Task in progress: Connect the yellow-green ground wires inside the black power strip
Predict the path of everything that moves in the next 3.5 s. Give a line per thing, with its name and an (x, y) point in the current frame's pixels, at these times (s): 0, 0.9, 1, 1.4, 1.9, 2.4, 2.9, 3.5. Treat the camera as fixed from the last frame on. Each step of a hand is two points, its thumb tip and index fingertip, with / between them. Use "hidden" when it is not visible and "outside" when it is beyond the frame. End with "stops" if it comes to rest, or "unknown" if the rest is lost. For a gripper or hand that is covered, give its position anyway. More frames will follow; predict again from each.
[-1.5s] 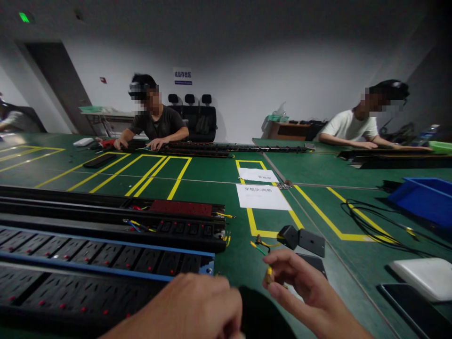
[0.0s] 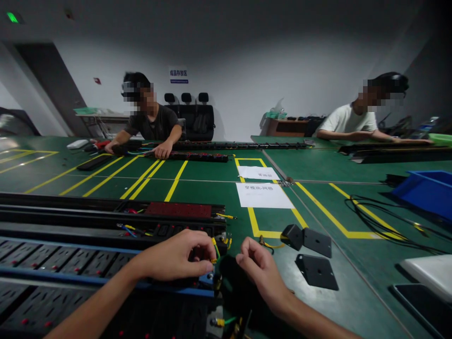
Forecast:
short yellow-green ground wire: (215, 251) (202, 256) (202, 261) (216, 272) (202, 260) (203, 252) (203, 253) (208, 255)
right hand: (235, 255)/(247, 262) (242, 246)/(255, 255) (245, 245)/(256, 256) (241, 249)/(254, 258) (238, 253)/(252, 262) stops

